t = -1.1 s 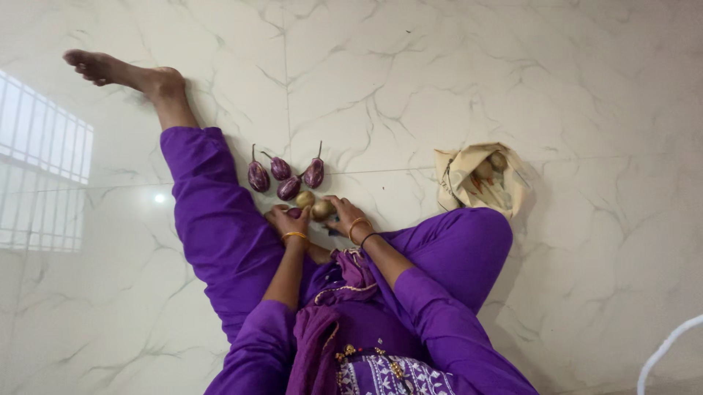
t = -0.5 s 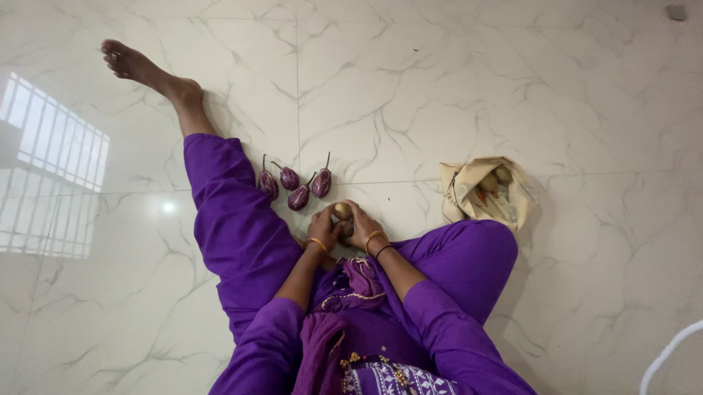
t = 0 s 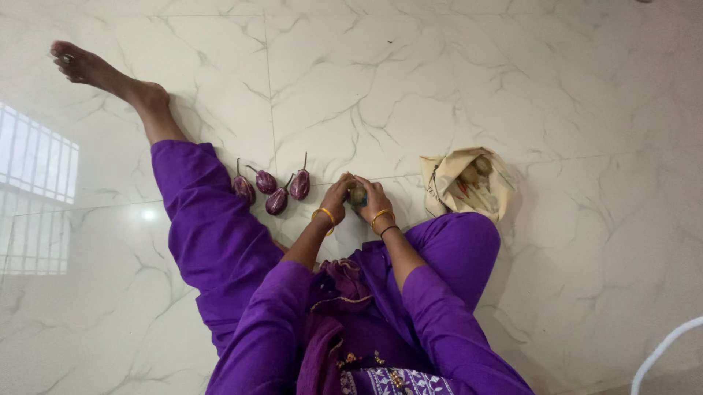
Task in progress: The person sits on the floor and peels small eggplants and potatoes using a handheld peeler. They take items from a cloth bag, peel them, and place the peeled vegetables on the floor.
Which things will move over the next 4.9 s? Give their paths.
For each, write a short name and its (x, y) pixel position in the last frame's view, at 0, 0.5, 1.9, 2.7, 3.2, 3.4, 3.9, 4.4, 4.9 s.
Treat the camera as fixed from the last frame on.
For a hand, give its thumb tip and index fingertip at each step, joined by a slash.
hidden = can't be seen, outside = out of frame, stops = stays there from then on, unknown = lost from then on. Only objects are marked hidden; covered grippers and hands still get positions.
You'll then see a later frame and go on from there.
round brown potato: (337, 185) (349, 165) stops
blue handheld peeler: (360, 208) (383, 188) hidden (442, 200) (452, 191) (455, 189) (464, 184) (474, 178) (363, 215)
small yellowish potato: hidden hidden hidden hidden hidden hidden hidden (475, 161) (342, 233)
left hand: (340, 200)/(354, 182) (351, 202)/(346, 176) (353, 233)/(350, 210) (352, 234)/(350, 213) (352, 234)/(352, 214) (351, 233)/(352, 215) (352, 233)/(353, 217) (347, 226)/(354, 219) (340, 217)/(349, 222)
right hand: (355, 207)/(358, 177) (375, 190)/(377, 162) (453, 191)/(473, 186) (437, 198)/(455, 188) (454, 184)/(458, 177) (449, 192)/(457, 186) (439, 196)/(444, 184) (467, 162)/(487, 157) (348, 211)/(353, 200)

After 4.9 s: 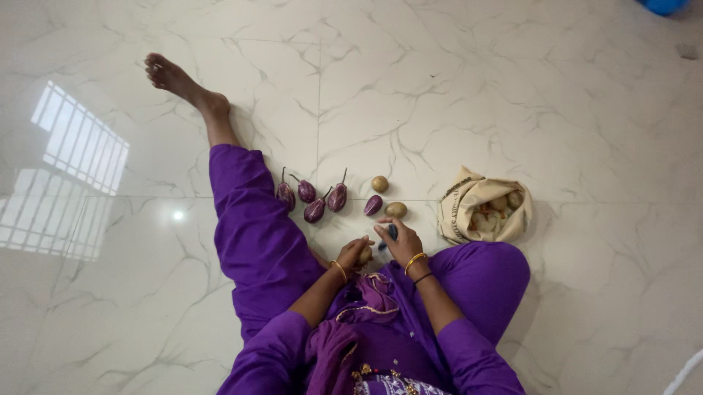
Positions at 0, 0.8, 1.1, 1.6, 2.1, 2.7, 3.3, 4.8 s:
blue handheld peeler: (389, 236) (359, 249) (364, 247) (368, 249) (365, 244) (355, 253) (350, 255) (371, 240)
small yellowish potato: (364, 253) (352, 239) (355, 244) (352, 249) (354, 253) (349, 250) (343, 248) (363, 252)
left hand: (365, 238)/(372, 244) (349, 229)/(356, 236) (354, 232)/(360, 243) (347, 231)/(356, 245) (340, 226)/(359, 248) (337, 223)/(355, 244) (332, 224)/(355, 231) (361, 232)/(373, 245)
right hand: (375, 230)/(381, 221) (360, 252)/(360, 244) (365, 242)/(367, 237) (365, 246)/(361, 237) (372, 248)/(362, 239) (366, 254)/(355, 245) (359, 260)/(348, 251) (375, 241)/(372, 230)

